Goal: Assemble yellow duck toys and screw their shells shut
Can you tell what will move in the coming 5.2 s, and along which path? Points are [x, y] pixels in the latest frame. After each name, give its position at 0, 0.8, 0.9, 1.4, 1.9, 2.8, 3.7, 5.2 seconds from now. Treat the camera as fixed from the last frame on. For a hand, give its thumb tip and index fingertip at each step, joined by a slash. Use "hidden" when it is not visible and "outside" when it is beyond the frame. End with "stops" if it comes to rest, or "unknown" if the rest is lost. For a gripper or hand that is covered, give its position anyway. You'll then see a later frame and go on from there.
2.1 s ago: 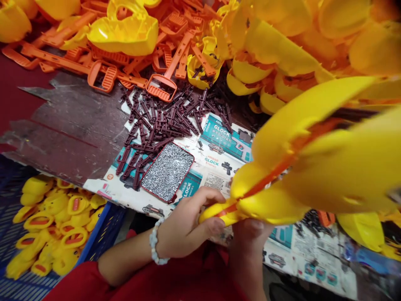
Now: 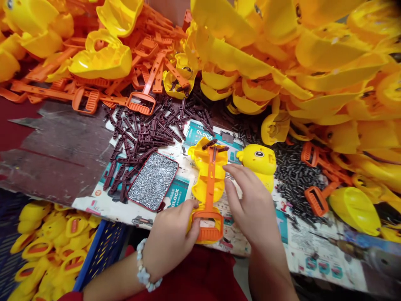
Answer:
yellow duck shell half housing the mechanism: [204, 180] [206, 185] [204, 183] [210, 186] [206, 189] [203, 174] [202, 169] [206, 175]
orange lever with ribbed handle: [210, 192] [210, 196] [207, 195] [216, 196] [211, 200] [207, 181] [206, 174] [205, 184]
left hand: [194, 217]/[198, 209] [204, 143]/[213, 142] [206, 144]/[215, 146] [205, 144]/[210, 149] [205, 149]/[210, 151] [201, 161]/[216, 154] [200, 151]/[207, 150] [181, 229]/[189, 220]
right hand: [232, 179]/[224, 169] [229, 151]/[219, 148] [230, 150]/[219, 148] [231, 152]/[220, 151] [230, 154]/[221, 155] [225, 157]/[220, 159] [220, 154]/[218, 155] [199, 230]/[190, 215]

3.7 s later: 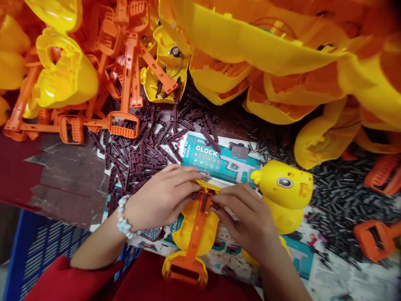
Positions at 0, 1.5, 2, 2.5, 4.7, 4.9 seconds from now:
yellow duck shell half with eye: [282, 205] [282, 205] [267, 211] [246, 247] outside [205, 268]
yellow duck shell half housing the mechanism: [191, 227] [203, 216] [203, 213] [221, 232] [186, 267] [200, 243]
orange lever with ribbed handle: [194, 238] [202, 225] [206, 223] [219, 256] [192, 282] outside
left hand: [192, 194]/[202, 189] [179, 264]/[186, 258] [199, 256]/[192, 237] [193, 300]/[204, 260] outside/[151, 242] outside/[171, 236]
right hand: [218, 201]/[215, 202] [194, 275]/[186, 257] [259, 201]/[307, 180] [257, 234]/[297, 198] [271, 258]/[266, 266] [276, 263]/[275, 253]

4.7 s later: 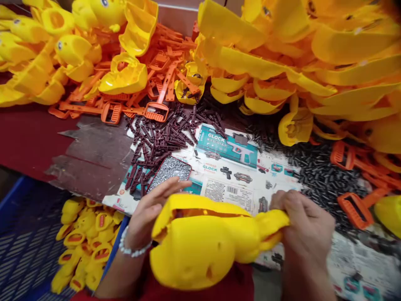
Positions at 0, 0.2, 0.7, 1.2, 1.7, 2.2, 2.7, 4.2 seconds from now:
yellow duck shell half with eye: [213, 242] [223, 216] [231, 216] [227, 214] [225, 212] [224, 212] [225, 215] [223, 216]
yellow duck shell half housing the mechanism: [210, 203] [219, 189] [201, 198] [198, 202] [198, 200] [199, 199] [209, 188] [202, 206]
orange lever with ribbed handle: [216, 214] [275, 227] [277, 210] [275, 211] [274, 209] [271, 208] [271, 207] [271, 212]
left hand: [161, 212]/[180, 180] [205, 242]/[195, 182] [208, 205]/[214, 188] [196, 218]/[212, 193] [197, 217]/[202, 191] [199, 208]/[204, 195] [200, 207]/[211, 195] [219, 219]/[212, 181]
right hand: [278, 191]/[275, 211] [282, 191]/[281, 198] [214, 227]/[225, 197] [211, 226]/[220, 196] [211, 225]/[218, 197] [211, 226]/[218, 198] [211, 228]/[222, 205] [215, 228]/[219, 199]

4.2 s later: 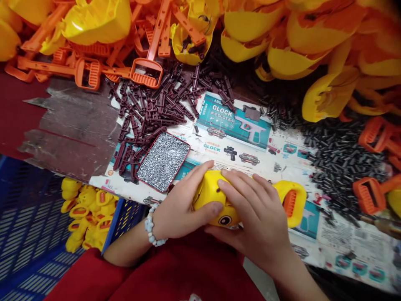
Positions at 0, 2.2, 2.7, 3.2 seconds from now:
yellow duck shell half with eye: [226, 205] [175, 151] [158, 161] [197, 144]
yellow duck shell half housing the mechanism: [200, 192] [215, 160] [201, 159] [227, 162]
orange lever with ribbed handle: [290, 203] hidden [205, 16] [217, 62]
right hand: [215, 219]/[222, 185] [209, 249]/[213, 228] [207, 238]/[215, 227] unknown

